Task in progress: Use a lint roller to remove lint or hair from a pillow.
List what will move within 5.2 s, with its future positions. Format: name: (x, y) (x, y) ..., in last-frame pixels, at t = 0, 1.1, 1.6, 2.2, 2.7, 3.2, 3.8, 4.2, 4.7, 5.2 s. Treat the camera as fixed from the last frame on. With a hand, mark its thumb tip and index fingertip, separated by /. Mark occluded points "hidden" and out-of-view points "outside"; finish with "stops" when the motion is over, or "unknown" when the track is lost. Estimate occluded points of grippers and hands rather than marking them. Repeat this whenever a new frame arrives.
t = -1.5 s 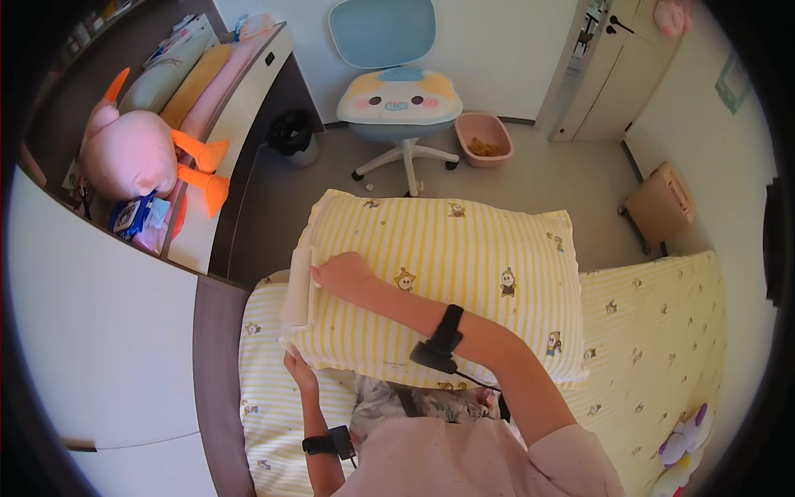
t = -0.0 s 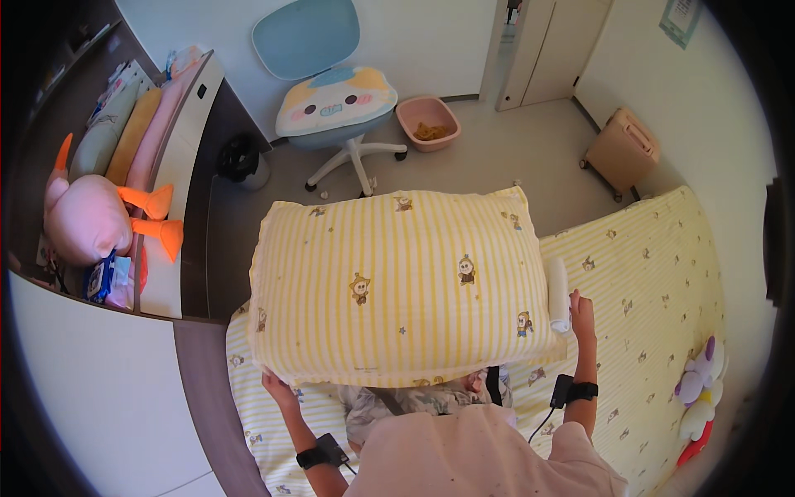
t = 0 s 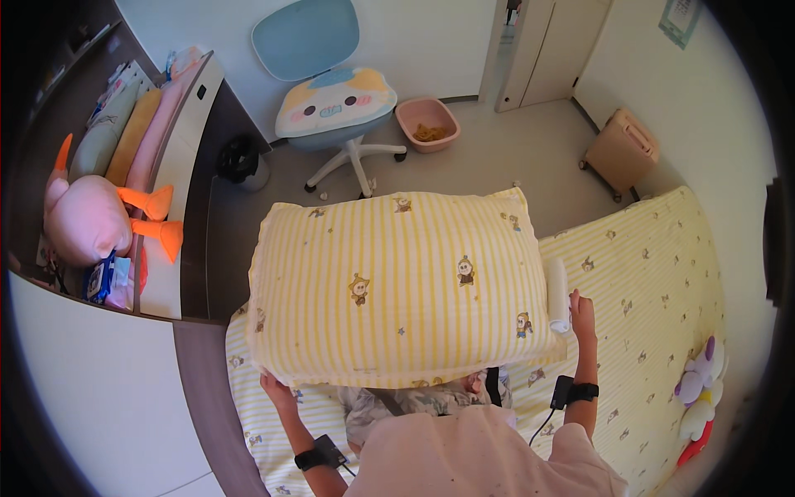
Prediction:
white lint roller: (559, 296) (308, 265) (269, 270) (279, 276) (418, 227) (532, 238) (475, 210) (335, 223) (284, 241) (280, 244)
left hand: (270, 366)/(269, 359) (265, 355)/(256, 341) (278, 347)/(274, 351) (260, 365)/(278, 360) (263, 360)/(274, 350) (262, 358)/(275, 348) (262, 363)/(276, 354) (273, 381)/(284, 372) (273, 377)/(286, 371) (278, 379)/(291, 373)
right hand: (575, 290)/(572, 310) (325, 249)/(350, 257) (289, 254)/(298, 257) (298, 261)/(314, 265) (437, 208)/(449, 219) (547, 230)/(547, 238) (500, 204)/(505, 208) (353, 208)/(368, 211) (305, 234)/(305, 231) (307, 239)/(306, 238)

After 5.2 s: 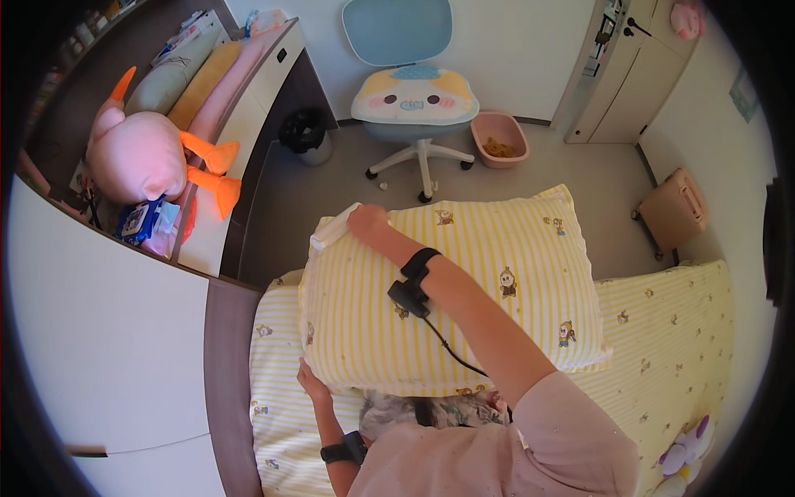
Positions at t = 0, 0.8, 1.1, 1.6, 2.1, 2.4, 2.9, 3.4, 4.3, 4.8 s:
yellow striped pillow: (450, 294) (441, 298) (439, 302) (437, 303) (447, 312) (447, 308) (446, 296) (439, 293) stops
white lint roller: (334, 227) (542, 235) (563, 269) (581, 315) (593, 387) (595, 426) (597, 353) (512, 322) (288, 290) (542, 244)
left hand: (301, 359)/(315, 355) (294, 351)/(307, 346) (288, 339)/(303, 335) (293, 337)/(305, 331) (291, 338)/(302, 332) (295, 340)/(304, 331) (287, 348)/(301, 344) (286, 351)/(304, 353) (288, 361)/(306, 370) (291, 360)/(309, 361)
right hand: (363, 229)/(362, 227) (559, 235)/(563, 245) (574, 276)/(573, 275) (583, 328)/(588, 316) (557, 405)/(555, 400) (587, 434)/(583, 428) (615, 353)/(610, 363) (535, 319)/(547, 327) (295, 264)/(315, 263) (559, 237)/(565, 247)

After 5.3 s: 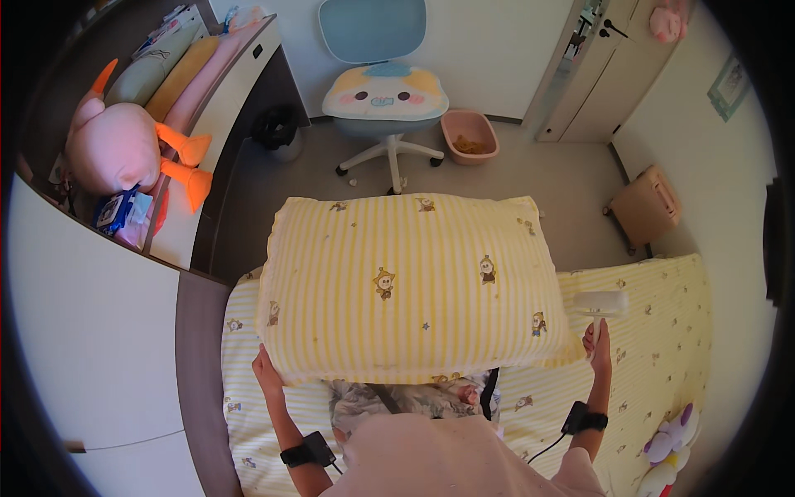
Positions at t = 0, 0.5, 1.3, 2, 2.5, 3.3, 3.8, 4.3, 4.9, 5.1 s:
yellow striped pillow: (415, 288) (411, 288) (404, 296) (416, 302) (417, 305) (405, 300) (417, 302) stops
white lint roller: (600, 304) (606, 336) (719, 258) (592, 181) (566, 228) (263, 348) (358, 340) (574, 344) (430, 323) (332, 331)
left hand: (261, 347)/(277, 352) (276, 365)/(259, 340) (148, 271)/(138, 263) (263, 245)/(257, 249) (262, 333)/(283, 342) (274, 374)/(270, 358) (253, 372)/(269, 358) (262, 361)/(274, 348) (270, 365)/(276, 355) (269, 369)/(276, 369)
right hand: (602, 320)/(594, 334) (584, 341)/(583, 339) (693, 248)/(684, 245) (572, 207)/(584, 211) (575, 252)/(579, 250) (289, 356)/(281, 347) (391, 348)/(380, 339) (588, 355)/(586, 350) (466, 345)/(449, 328) (368, 346)/(345, 336)

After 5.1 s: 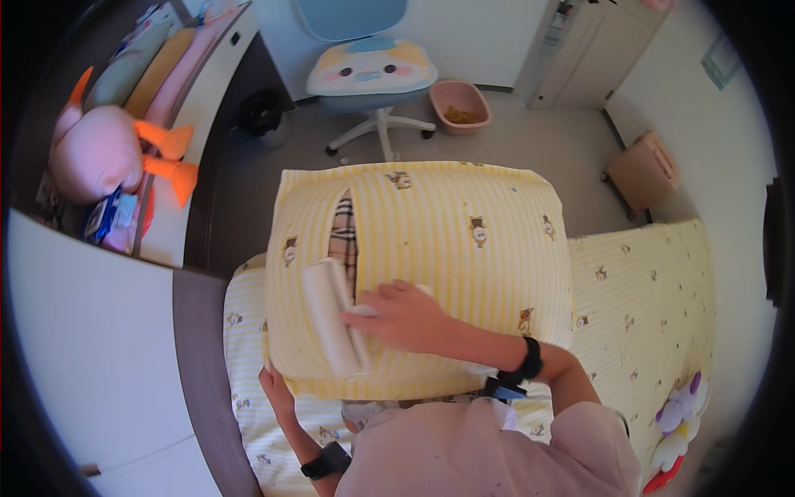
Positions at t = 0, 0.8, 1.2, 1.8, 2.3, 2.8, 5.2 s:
white lint roller: (337, 317) (388, 310) (574, 318) (474, 295) (284, 276) (270, 272) (313, 290)
left hand: (274, 362)/(282, 360) (294, 363)/(300, 367) (289, 358)/(296, 354) (289, 360)/(292, 356) (284, 376)/(286, 363) (282, 372)/(288, 370) (287, 357)/(295, 350)
right hand: (376, 329)/(352, 320) (426, 316)/(411, 307) (590, 329)/(587, 322) (501, 307)/(496, 299) (302, 276)/(303, 272) (289, 268)/(289, 264) (340, 293)/(329, 289)

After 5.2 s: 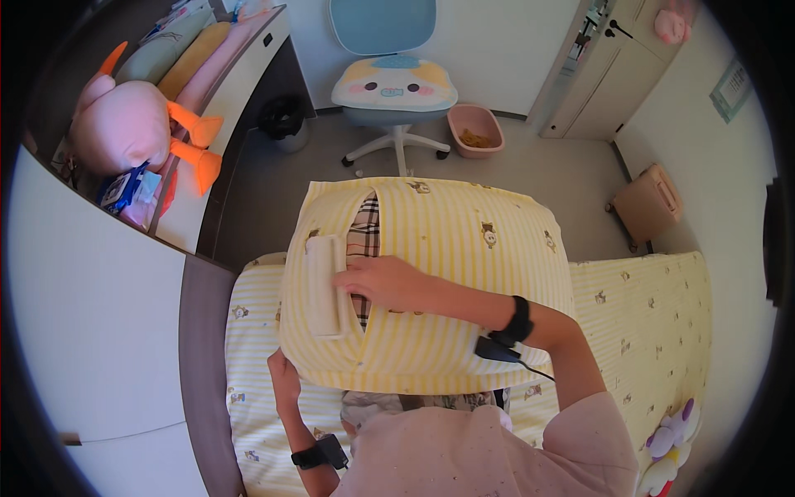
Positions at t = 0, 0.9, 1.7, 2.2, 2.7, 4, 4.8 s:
white lint roller: (325, 286) (504, 281) (597, 265) (560, 234) (492, 191) (438, 226) (588, 235)
right hand: (352, 291)/(341, 287) (525, 291)/(518, 283) (612, 274)/(611, 270) (575, 234)/(573, 233) (511, 191)/(507, 188) (465, 225)/(463, 225) (602, 241)/(600, 243)

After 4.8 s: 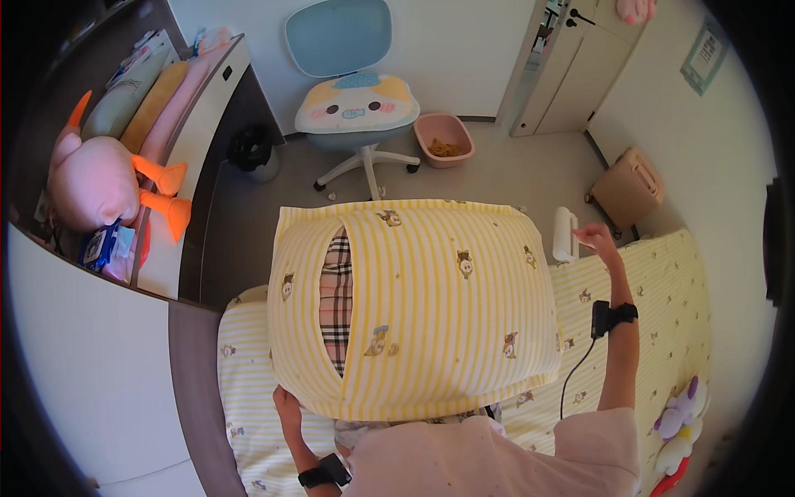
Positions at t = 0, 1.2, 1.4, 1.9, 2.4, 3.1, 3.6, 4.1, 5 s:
yellow striped pillow: (412, 308) (407, 302) (405, 303) (406, 303) (415, 307) (410, 308) (411, 310) (418, 284) (388, 316)
white lint roller: (565, 235) (272, 283) (264, 299) (346, 242) (546, 259) (606, 324) (595, 331) stops
left hand: (291, 386)/(298, 382) (299, 385)/(305, 379) (298, 389)/(303, 383) (296, 387)/(304, 391) (292, 383)/(300, 385) (258, 381)/(275, 371) (271, 386)/(282, 385) (176, 327)/(193, 319) (234, 317)/(238, 309)
right hand: (580, 239)/(579, 241) (284, 266)/(283, 261) (275, 278)/(274, 273) (371, 229)/(376, 228) (557, 255)/(556, 255) (609, 334)/(615, 325) (577, 347)/(589, 322) (607, 286)/(612, 278) (514, 243)/(501, 249)

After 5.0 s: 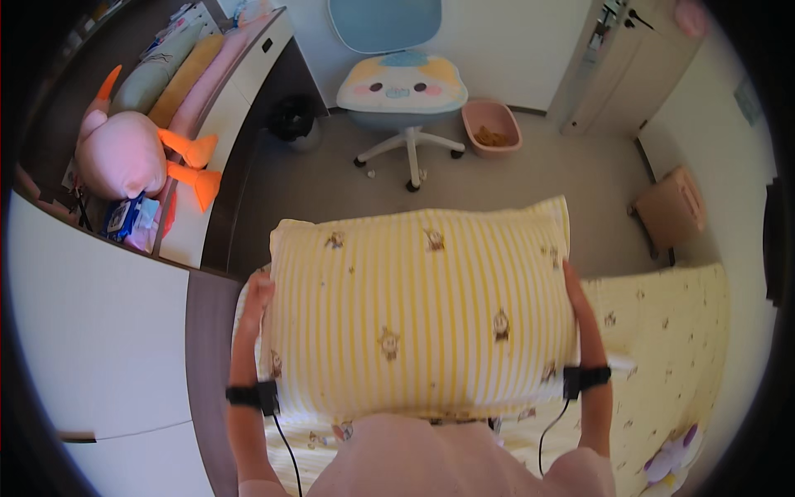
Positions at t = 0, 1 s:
left hand: (268, 288)/(274, 280) (343, 399)/(351, 403)
right hand: (562, 262)/(548, 265) (518, 199)/(514, 210)

